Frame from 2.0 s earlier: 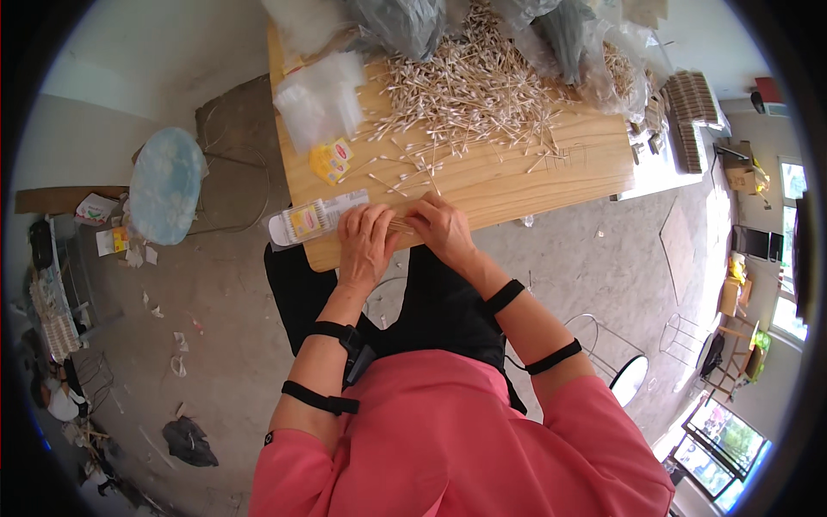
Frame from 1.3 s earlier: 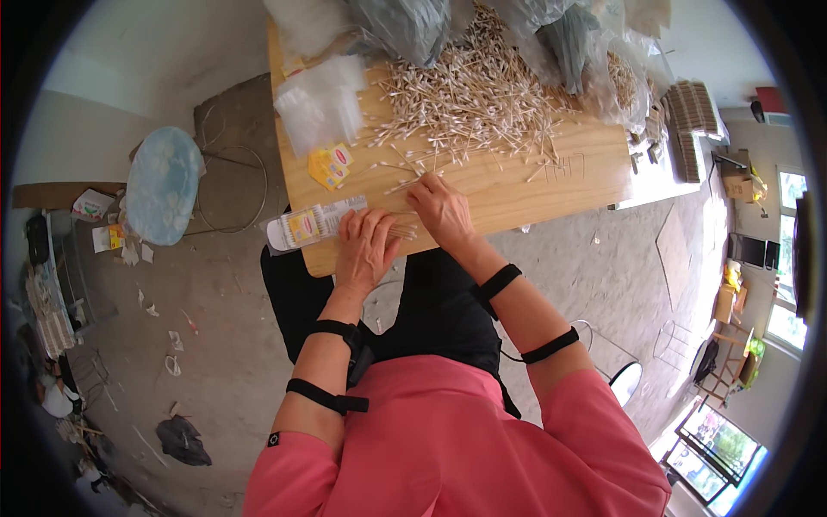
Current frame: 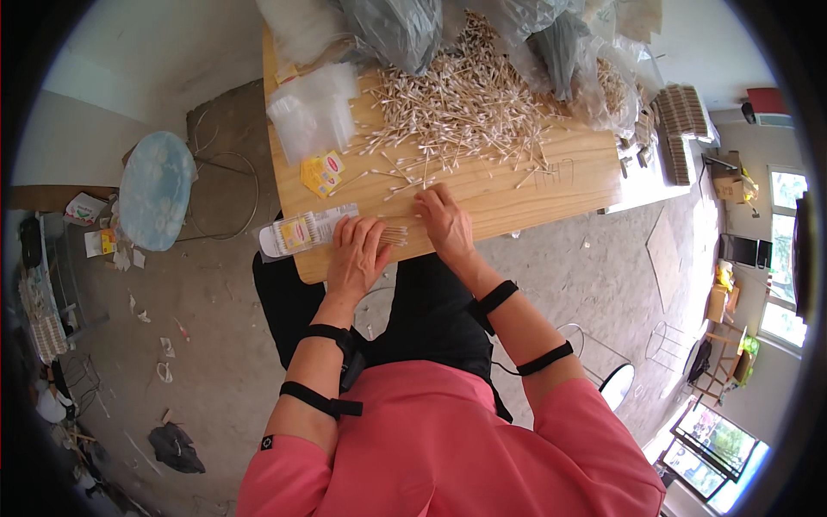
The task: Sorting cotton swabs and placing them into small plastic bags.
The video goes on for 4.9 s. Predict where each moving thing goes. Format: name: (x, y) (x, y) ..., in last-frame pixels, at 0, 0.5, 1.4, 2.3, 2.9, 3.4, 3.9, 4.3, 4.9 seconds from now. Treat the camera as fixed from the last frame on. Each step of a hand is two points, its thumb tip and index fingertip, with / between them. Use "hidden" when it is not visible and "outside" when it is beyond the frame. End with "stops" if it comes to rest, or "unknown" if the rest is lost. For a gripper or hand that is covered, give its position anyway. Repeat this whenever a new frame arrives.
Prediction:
right hand: (419, 207)/(420, 200) (417, 209)/(419, 203) (423, 207)/(423, 199) (425, 204)/(427, 202) (395, 183)/(396, 181) (403, 188)/(406, 186) (407, 196)/(411, 193) (406, 197)/(409, 194) (409, 179)/(410, 176)

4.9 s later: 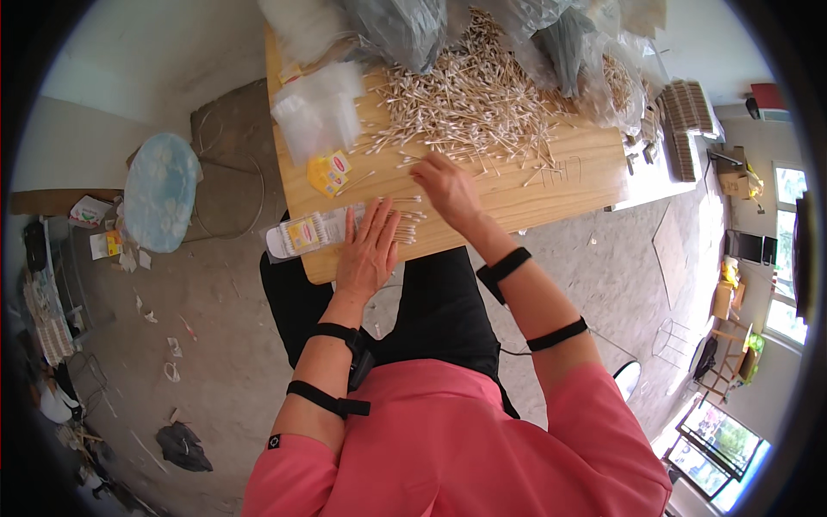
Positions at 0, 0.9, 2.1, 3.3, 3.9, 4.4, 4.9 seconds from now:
bunch of wooden cotton swabs: (399, 224) (400, 211) (367, 220) (372, 217) (359, 221) (362, 220) (350, 222)
left hand: (391, 242)/(396, 211) (396, 231)/(386, 185) (353, 209)/(340, 181) (363, 247)/(359, 208) (373, 272)/(347, 217) (340, 268)/(298, 217) (335, 270)/(301, 219)
right hand: (416, 178)/(417, 175) (439, 202)/(437, 196) (385, 207)/(373, 193) (399, 217)/(409, 175) (375, 236)/(368, 201) (380, 235)/(371, 200) (366, 236)/(358, 202)

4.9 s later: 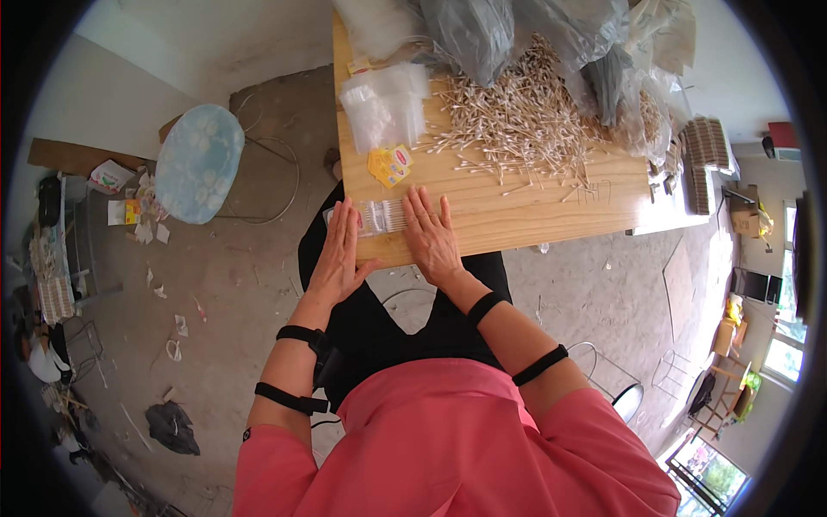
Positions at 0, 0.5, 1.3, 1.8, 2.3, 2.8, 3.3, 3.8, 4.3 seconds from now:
bunch of wooden cotton swabs: (402, 215) (379, 217) (392, 214) (372, 222) (354, 220) stops
right hand: (412, 232)/(409, 198) (394, 236)/(388, 199) (411, 219)/(404, 189) (394, 207)/(383, 190) (428, 207)/(425, 191) (486, 183)/(490, 180) (467, 215)/(468, 209) (467, 221)/(470, 219) (483, 207)/(486, 204)

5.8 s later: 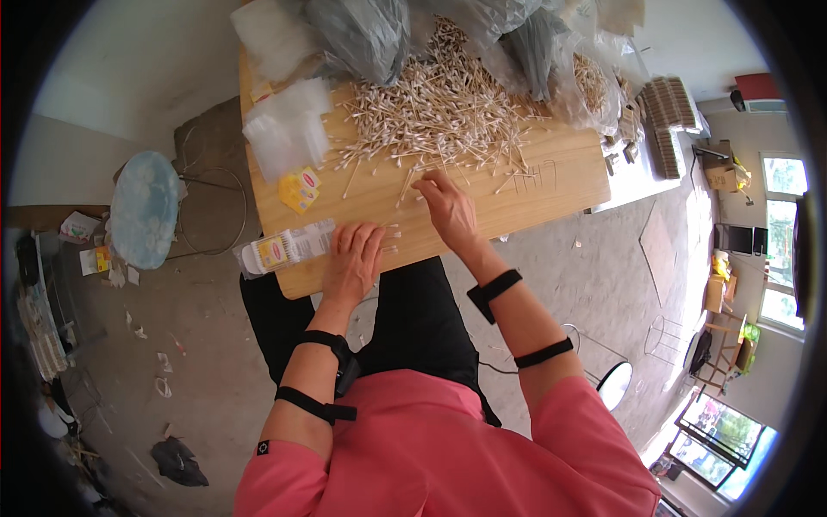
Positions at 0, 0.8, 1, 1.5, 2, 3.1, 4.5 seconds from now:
left hand: (379, 252)/(380, 230) (377, 249)/(378, 220) (376, 253)/(380, 223) (376, 253)/(379, 224) (381, 251)/(379, 221) (383, 252)/(381, 221) (380, 250)/(371, 210)
right hand: (424, 196)/(417, 188) (398, 217)/(397, 211) (453, 174)/(457, 173) (438, 200)/(439, 196) (357, 180)/(371, 178) (378, 187)/(373, 182) (391, 192)/(382, 180)

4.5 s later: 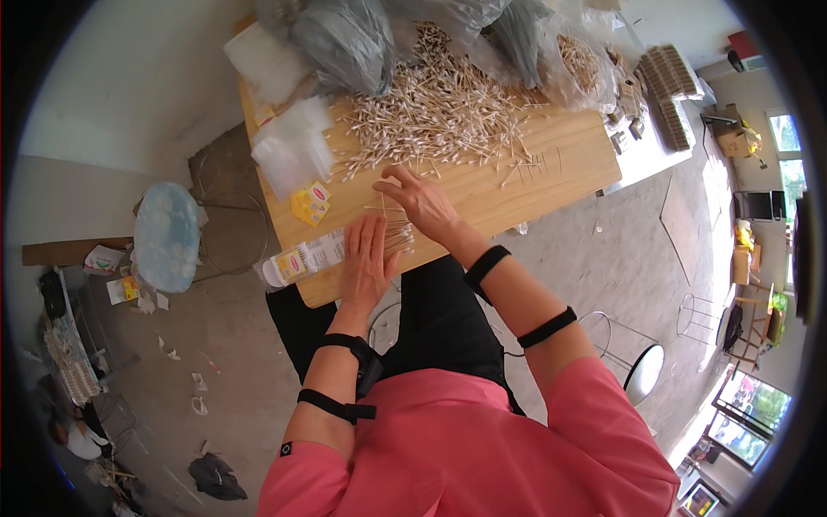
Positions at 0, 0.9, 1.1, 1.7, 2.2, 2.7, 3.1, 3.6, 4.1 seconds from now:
left hand: (396, 254)/(382, 216) (381, 246)/(370, 210) (385, 248)/(367, 209) (398, 272)/(387, 224) (387, 258)/(378, 213) (396, 275)/(386, 225) (389, 279)/(383, 235) (389, 278)/(384, 237) (384, 264)/(371, 214)
right hand: (399, 197)/(389, 187) (406, 208)/(406, 201) (409, 193)/(404, 183) (422, 242)/(411, 226) (406, 222)/(405, 218) (407, 219)/(406, 216) (411, 241)/(408, 233) (407, 242)/(407, 235) (424, 231)/(425, 217)

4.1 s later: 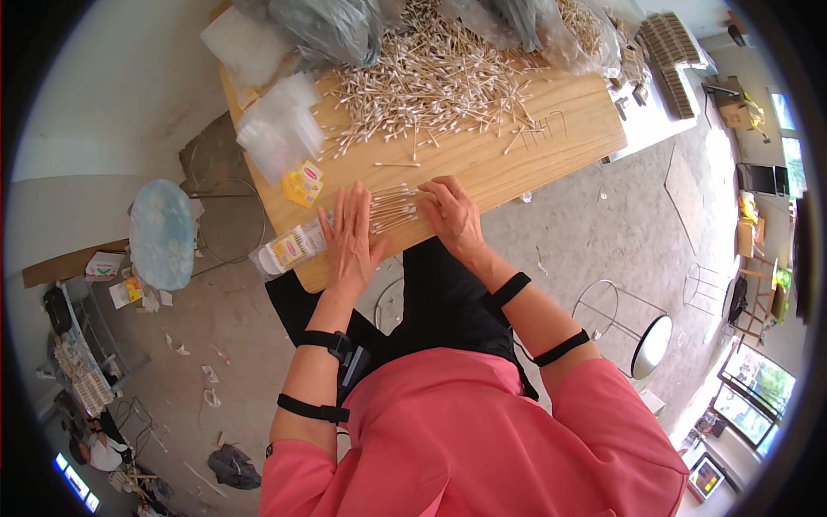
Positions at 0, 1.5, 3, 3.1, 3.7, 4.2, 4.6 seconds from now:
left hand: (384, 241)/(367, 190) (401, 252)/(388, 202) (392, 244)/(355, 196) (391, 244)/(354, 196) (387, 214)/(361, 174) (382, 210)/(370, 177) (381, 210)/(370, 177)
right hand: (424, 204)/(424, 190) (420, 214)/(418, 200) (413, 178)/(404, 168) (413, 177)/(402, 167) (437, 195)/(432, 181) (421, 225)/(413, 213) (420, 221)/(413, 211)

